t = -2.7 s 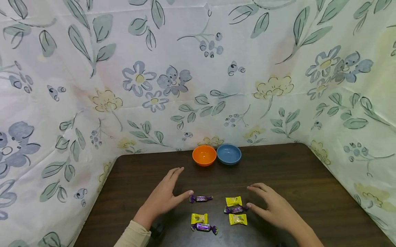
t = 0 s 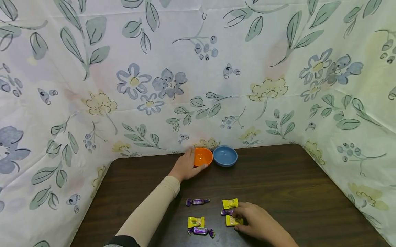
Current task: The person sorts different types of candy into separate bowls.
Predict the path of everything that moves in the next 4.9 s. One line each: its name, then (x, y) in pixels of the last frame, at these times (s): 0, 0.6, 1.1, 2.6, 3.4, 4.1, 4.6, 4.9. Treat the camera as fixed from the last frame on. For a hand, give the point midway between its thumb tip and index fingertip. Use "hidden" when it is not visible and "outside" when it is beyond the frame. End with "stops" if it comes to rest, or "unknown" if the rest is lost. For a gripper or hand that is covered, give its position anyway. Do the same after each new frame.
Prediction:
yellow wrapped candy: (234, 220) (233, 221) (229, 209) (199, 161) stops
right hand: (234, 226) (233, 228) (229, 215) (206, 155) (217, 185) (225, 203) (230, 205) (229, 206)

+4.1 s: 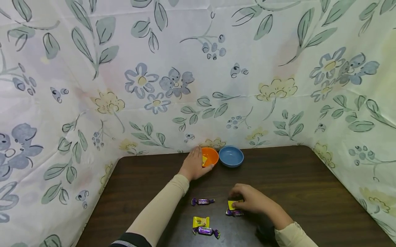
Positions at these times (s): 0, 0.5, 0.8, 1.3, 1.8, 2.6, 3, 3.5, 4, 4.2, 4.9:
yellow wrapped candy: (234, 205) (236, 205) (235, 205) (235, 204) (233, 196) (227, 169) (220, 160) (209, 162) stops
right hand: (230, 204) (235, 206) (235, 207) (234, 207) (232, 200) (226, 172) (219, 162) (213, 158) (212, 172) (210, 183) (201, 220)

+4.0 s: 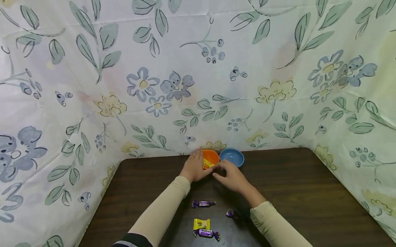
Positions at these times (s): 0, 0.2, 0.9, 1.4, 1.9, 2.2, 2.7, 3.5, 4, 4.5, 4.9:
yellow wrapped candy: (202, 224) (202, 224) (202, 224) (201, 221) (201, 222) (201, 221) (207, 195) (214, 159) (208, 161) stops
right hand: (213, 173) (210, 185) (202, 221) (202, 224) (201, 226) (202, 224) (208, 199) (215, 162) (213, 161) (217, 176) (222, 192)

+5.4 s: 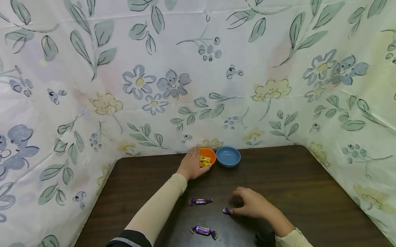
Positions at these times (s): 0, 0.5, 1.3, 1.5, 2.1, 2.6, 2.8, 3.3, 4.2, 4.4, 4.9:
left hand: (204, 157) (205, 157) (220, 157) (223, 157) (215, 160) (219, 186) (229, 201) (235, 219) stops
right hand: (230, 209) (235, 216) (237, 217) (237, 217) (236, 205) (238, 170) (235, 161) (231, 156) stops

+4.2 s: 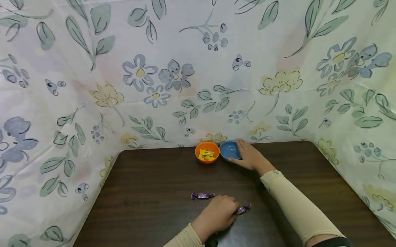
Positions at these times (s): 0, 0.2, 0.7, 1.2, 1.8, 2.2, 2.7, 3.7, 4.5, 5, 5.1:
purple twist-wrapped candy: (241, 210) (241, 209) (241, 209) (237, 208) (229, 198) (226, 184) (220, 163) (228, 150) (232, 154) stops
left hand: (236, 217) (236, 217) (236, 216) (232, 212) (225, 201) (222, 187) (217, 168) (225, 152) (215, 165) (210, 180) (209, 184)

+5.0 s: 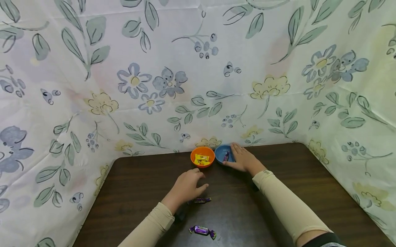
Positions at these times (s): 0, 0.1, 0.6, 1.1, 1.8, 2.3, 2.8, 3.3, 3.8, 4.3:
purple twist-wrapped candy: (200, 200) (200, 200) (200, 200) (201, 201) (204, 201) (207, 196) (209, 188) (211, 184) (213, 176) (216, 169)
left hand: (206, 184) (205, 187) (203, 202) (201, 206) (203, 205) (206, 200) (208, 192) (210, 186) (212, 179) (215, 172)

